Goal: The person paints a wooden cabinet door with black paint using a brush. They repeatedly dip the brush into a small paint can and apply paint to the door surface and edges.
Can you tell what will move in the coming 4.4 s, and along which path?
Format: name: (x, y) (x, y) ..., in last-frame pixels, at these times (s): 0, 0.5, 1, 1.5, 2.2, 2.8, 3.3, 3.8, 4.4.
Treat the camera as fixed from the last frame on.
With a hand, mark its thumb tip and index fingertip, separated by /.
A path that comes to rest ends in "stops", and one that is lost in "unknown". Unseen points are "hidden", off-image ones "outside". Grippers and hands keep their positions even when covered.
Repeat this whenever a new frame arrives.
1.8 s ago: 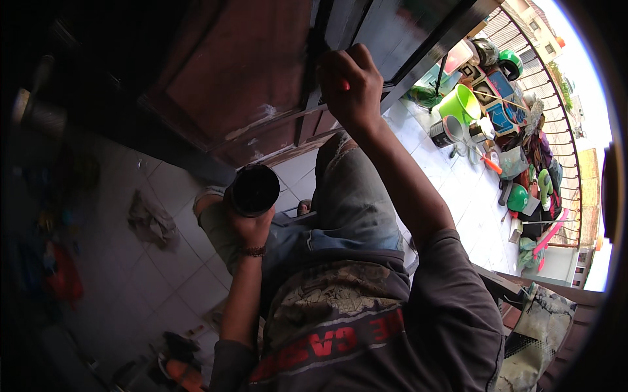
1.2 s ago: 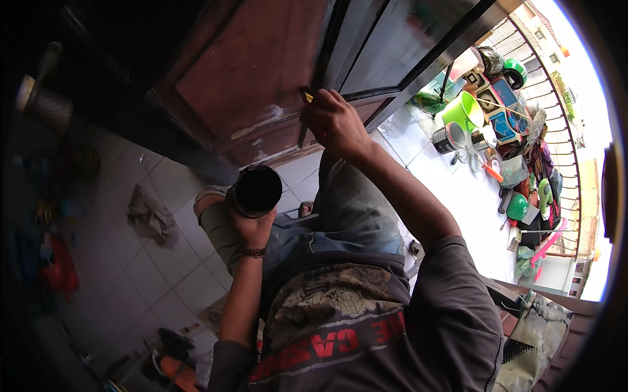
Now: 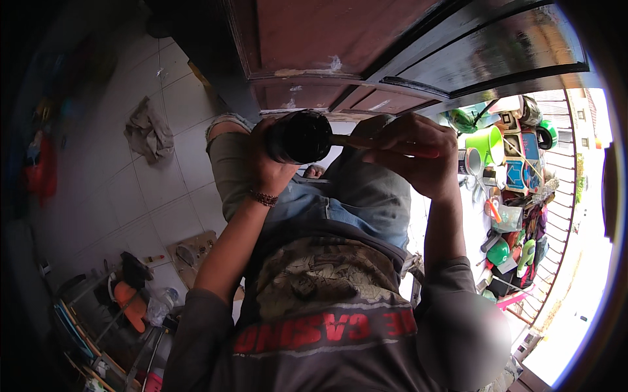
small black paint can: (298, 137) (291, 146) (309, 149) (310, 147) (307, 144) (310, 142) (293, 135) stops
wooden paintbrush with red tip: (365, 143) (361, 151) (357, 158) (353, 141) (356, 146) (368, 137) (430, 73) (382, 67) (373, 86)
right hand: (371, 152)/(382, 144) (321, 162)/(305, 161) (365, 160)/(357, 156) (350, 137)/(362, 129) (349, 159)/(346, 151) (391, 135)/(381, 132) (420, 104)/(418, 93) (381, 82)/(380, 78) (363, 105)/(359, 101)

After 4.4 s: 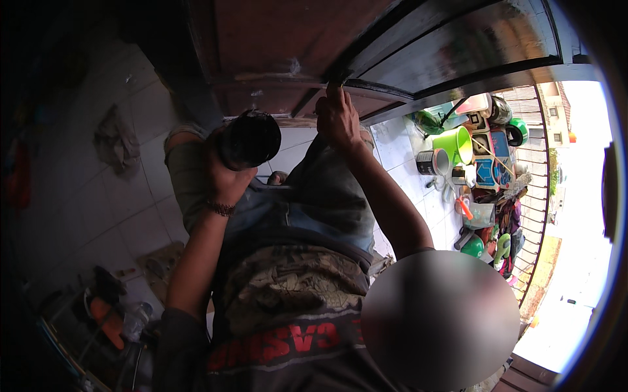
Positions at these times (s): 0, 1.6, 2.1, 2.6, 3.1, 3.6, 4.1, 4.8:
wooden paintbrush with red tip: (335, 90) (341, 78) (327, 95) (341, 82) (340, 82) (332, 88) (324, 102) (340, 80)
right hand: (325, 109)/(320, 105) (338, 93)/(335, 87) (320, 121)/(317, 112) (339, 93)/(335, 88) (336, 100)/(332, 94) (325, 111)/(326, 102) (318, 124)/(317, 114) (333, 97)/(335, 90)

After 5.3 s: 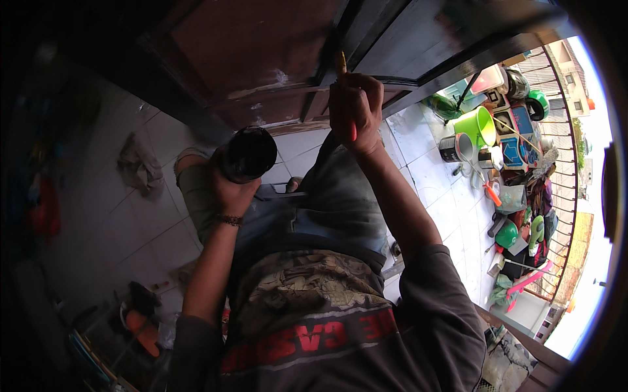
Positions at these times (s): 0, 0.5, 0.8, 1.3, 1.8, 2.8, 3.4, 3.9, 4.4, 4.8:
wooden paintbrush with red tip: (341, 69) (316, 100) (332, 100) (325, 92) (331, 94) (331, 92) (324, 95) (337, 96) (325, 108) (330, 94)
left hand: (259, 170)/(236, 148) (256, 169)/(230, 150) (259, 170)/(229, 147) (259, 172)/(228, 148) (259, 171)/(232, 147) (259, 170)/(229, 146) (260, 171)/(230, 147) (259, 170)/(227, 147) (253, 175)/(217, 148) (255, 175)/(219, 147)
right hand: (335, 92)/(334, 85) (312, 119)/(312, 112) (320, 102)/(324, 96) (320, 87)/(328, 89) (325, 98)/(332, 96) (326, 93)/(332, 91) (318, 101)/(321, 89) (341, 96)/(342, 92) (328, 112)/(328, 106) (334, 105)/(335, 94)

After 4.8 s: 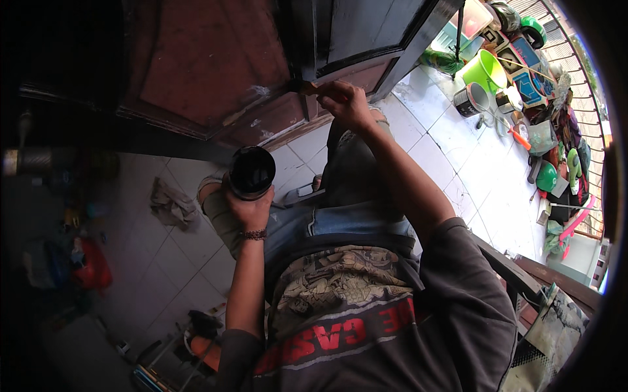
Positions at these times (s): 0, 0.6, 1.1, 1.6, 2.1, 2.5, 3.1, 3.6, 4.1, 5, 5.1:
small black paint can: (251, 172) (252, 174) (256, 170) (258, 169) (256, 170) (253, 172) (232, 184) (228, 187) (234, 188) (240, 179) (241, 179)
wooden paintbrush with red tip: (314, 89) (327, 89) (317, 85) (318, 82) (312, 88) (298, 84) (268, 81) (283, 77) (307, 87) (321, 100) (316, 93)
left hand: (271, 187)/(230, 172) (271, 187)/(232, 172) (273, 184)/(232, 169) (273, 182)/(233, 169) (273, 183)/(235, 168) (274, 186)/(232, 170) (261, 191)/(212, 179) (257, 194)/(209, 184) (261, 195)/(218, 183) (268, 188)/(222, 178) (269, 187)/(225, 178)
right hand: (322, 98)/(320, 88) (330, 95)/(332, 88) (315, 84)/(317, 80) (314, 76)/(317, 79) (312, 81)/(314, 83) (288, 87)/(300, 80) (268, 88)/(277, 81) (281, 83)/(289, 78) (304, 89)/(311, 85) (326, 99)/(329, 98) (315, 96)/(320, 92)

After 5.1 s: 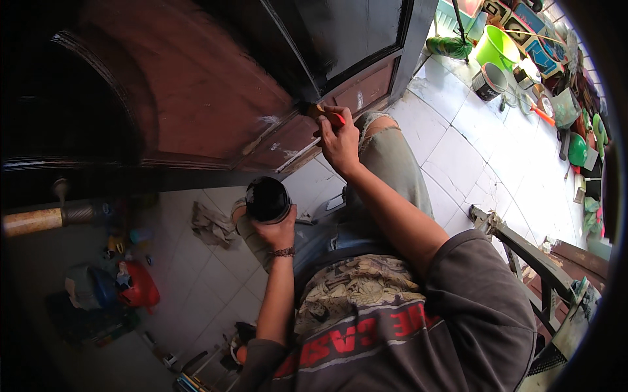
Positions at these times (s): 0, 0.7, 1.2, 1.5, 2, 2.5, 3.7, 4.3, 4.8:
small black paint can: (268, 201) (275, 195) (275, 197) (278, 195) (278, 195) (277, 193) (278, 193) (284, 188) (278, 199)
wooden paintbrush with red tip: (322, 113) (298, 72) outside outside outside outside outside (332, 157) (280, 204)
left hand: (294, 206)/(253, 202) (300, 202)/(260, 195) (297, 205)/(260, 198) (299, 202)/(265, 194) (299, 202)/(262, 196) (300, 202)/(262, 194) (299, 201)/(264, 193) (297, 193)/(253, 183) (287, 196)/(236, 193)
right hand: (320, 116)/(326, 111) (338, 80)/(326, 73) outside (215, 1)/outside outside outside (284, 20)/(267, 6) (369, 170)/(369, 151) (305, 218)/(282, 204)

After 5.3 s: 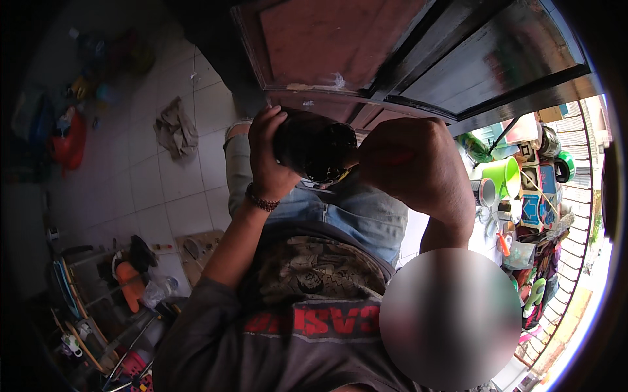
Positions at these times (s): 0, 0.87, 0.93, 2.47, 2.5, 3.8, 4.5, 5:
small black paint can: (314, 147) (316, 152) (316, 154) (297, 150) (298, 150) (304, 150) stops
wooden paintbrush with red tip: (361, 159) (363, 153) (363, 153) outside outside outside outside outside
left hand: (312, 150)/(283, 114) (308, 153)/(288, 122) (307, 155)/(287, 124) (310, 173)/(291, 142) (310, 173)/(291, 142) (316, 173)/(299, 143) stops
right hand: (370, 169)/(369, 158) (383, 165)/(371, 154) (388, 161)/(372, 150) (495, 56)/(504, 47) (487, 43)/(495, 33) (493, 15)/(496, 3) (499, 25)/(500, 11) (511, 31)/(511, 14)

